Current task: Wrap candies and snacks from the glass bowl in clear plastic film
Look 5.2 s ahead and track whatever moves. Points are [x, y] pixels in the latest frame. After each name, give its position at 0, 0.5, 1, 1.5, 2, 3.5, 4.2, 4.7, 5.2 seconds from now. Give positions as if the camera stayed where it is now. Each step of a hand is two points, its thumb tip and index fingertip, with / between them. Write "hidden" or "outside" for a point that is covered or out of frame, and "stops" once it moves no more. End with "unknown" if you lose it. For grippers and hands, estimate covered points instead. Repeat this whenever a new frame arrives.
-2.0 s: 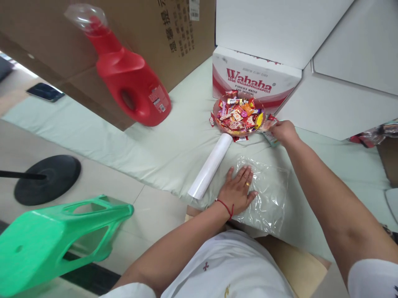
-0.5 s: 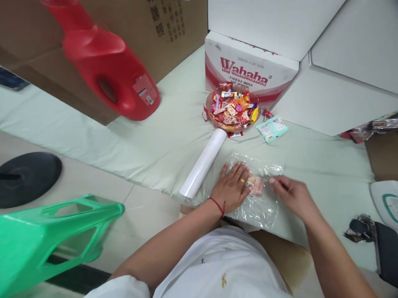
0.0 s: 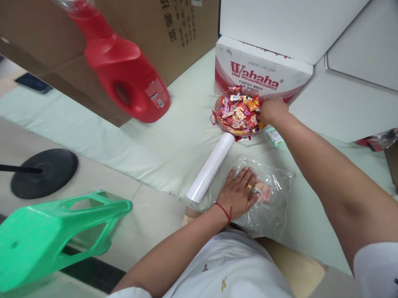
pink snack packet: [262, 192] [262, 192] [262, 192] [262, 192] [262, 192] [262, 192] [265, 210] [270, 199] [272, 202]
yellow wrapped candy: hidden hidden hidden [275, 182] [263, 193] [261, 198] [264, 202] [264, 202] [267, 207]
clear plastic film sheet: [264, 197] [264, 197] [264, 197] [264, 197] [264, 197] [260, 199] [271, 201] stops
left hand: [259, 195]/[257, 176] [260, 195]/[256, 176] [260, 195]/[256, 176] [258, 192]/[257, 177] [255, 189]/[256, 176] [228, 197]/[228, 195] [252, 204]/[253, 208] [258, 200]/[263, 200] [267, 219]/[276, 215]

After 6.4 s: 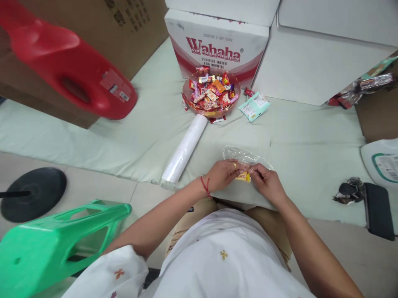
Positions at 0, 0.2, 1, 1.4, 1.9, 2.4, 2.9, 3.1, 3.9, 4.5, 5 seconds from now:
yellow wrapped candy: [243, 176] [238, 175] [238, 173] [233, 170] [235, 164] [236, 165] [236, 160] [237, 161] [239, 163] [236, 164] [233, 160]
clear plastic film sheet: [246, 164] [244, 165] [243, 164] [236, 164] [236, 162] [238, 161] [241, 161] [243, 161] [246, 163] [250, 169] [249, 164]
left hand: [242, 171]/[247, 173] [233, 162]/[235, 164] [223, 172]/[220, 175] [214, 159]/[211, 165] [213, 148]/[213, 152] [225, 156]/[223, 155] [229, 143]/[229, 148] [228, 146]/[226, 150] [226, 151]/[224, 155] [225, 150]/[224, 148] unknown
right hand: [250, 170]/[249, 174] [250, 170]/[250, 175] [251, 171]/[252, 177] [247, 174]/[249, 179] [249, 170]/[252, 176] [248, 171]/[249, 176] [249, 170]/[250, 176] [251, 170]/[253, 176] [267, 173]/[264, 173] [268, 186]/[263, 177] [242, 180]/[236, 165]

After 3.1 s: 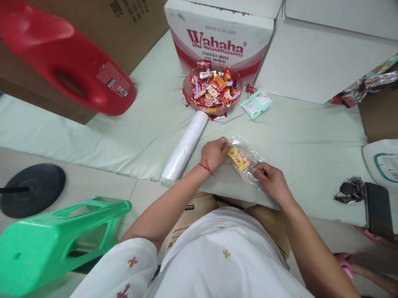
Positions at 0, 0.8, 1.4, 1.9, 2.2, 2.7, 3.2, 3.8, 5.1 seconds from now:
clear plastic film sheet: [244, 160] [248, 161] [251, 168] [250, 162] [249, 161] [243, 159] [243, 159] [243, 159] [249, 159]
right hand: [252, 168]/[254, 175] [268, 172]/[265, 172] [270, 185]/[265, 176] [243, 179]/[238, 163] [244, 179]/[238, 162] [255, 148]/[254, 148] [239, 146]/[246, 147] [250, 138]/[251, 141] [245, 134]/[247, 134]

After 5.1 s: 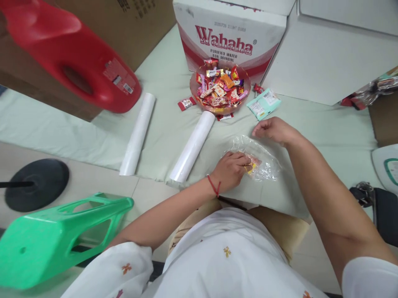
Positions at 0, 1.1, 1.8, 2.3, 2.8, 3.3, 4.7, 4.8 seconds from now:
left hand: [247, 168]/[252, 168] [247, 166]/[254, 169] [249, 165]/[255, 169] [249, 165]/[255, 169] [249, 163]/[256, 164] [250, 164]/[251, 166] [235, 165]/[237, 161] [235, 161]/[238, 157]
right hand: [252, 135]/[255, 135] [267, 138]/[273, 139] [265, 153]/[269, 150] [260, 148]/[265, 147] [250, 141]/[253, 139] [252, 149]/[249, 153] [259, 190]/[251, 179] [273, 183]/[269, 174]

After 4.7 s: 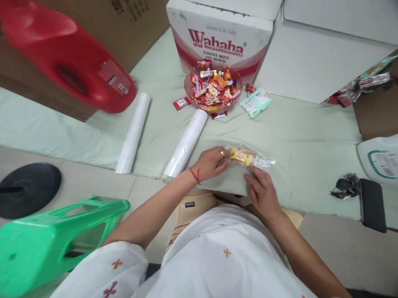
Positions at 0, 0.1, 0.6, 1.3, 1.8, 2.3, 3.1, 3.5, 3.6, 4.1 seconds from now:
clear plastic film sheet: [250, 157] [249, 157] [252, 160] [254, 162] [253, 161] [251, 161] [254, 163] stops
left hand: [229, 160]/[231, 157] [229, 156]/[231, 152] [238, 161]/[249, 158] stops
right hand: [253, 183]/[245, 173] [265, 175]/[261, 167] [267, 170]/[260, 167] [270, 162]/[270, 165] [269, 171]/[263, 165] [266, 169]/[263, 167] [274, 181]/[272, 180] [281, 176]/[278, 176] [273, 173]/[272, 175] [279, 173]/[281, 177]

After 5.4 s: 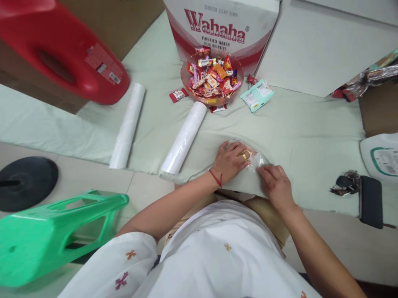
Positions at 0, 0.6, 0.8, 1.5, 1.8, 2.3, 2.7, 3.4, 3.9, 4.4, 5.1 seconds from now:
pink snack packet: hidden hidden [250, 156] hidden hidden hidden hidden hidden [234, 165] [236, 167] [238, 165]
yellow wrapped candy: [246, 156] [247, 156] [243, 157] [235, 159] [234, 158] [233, 168] [234, 169] [231, 171] [236, 173] [240, 173] [242, 172]
clear plastic film sheet: [254, 159] [255, 159] [252, 159] [247, 158] [248, 158] [244, 163] [243, 162] [241, 164] [240, 168] [243, 165] [246, 162]
left hand: [250, 162]/[248, 158] [250, 162]/[251, 157] [237, 159]/[244, 149] [218, 150]/[220, 153] [229, 150]/[233, 149] [217, 160]/[214, 159] [229, 166]/[222, 168] [212, 167]/[224, 163] [218, 182]/[228, 183] [230, 186]/[236, 184] [236, 173]/[235, 175]
right hand: [265, 176]/[254, 168] [257, 183]/[256, 164] [260, 185]/[255, 168] [243, 171]/[232, 162] [246, 172]/[234, 163] [249, 173]/[235, 171] [249, 172]/[236, 170] [246, 172]/[232, 172] [232, 196]/[232, 182] [241, 187]/[239, 188] [248, 177]/[246, 183]

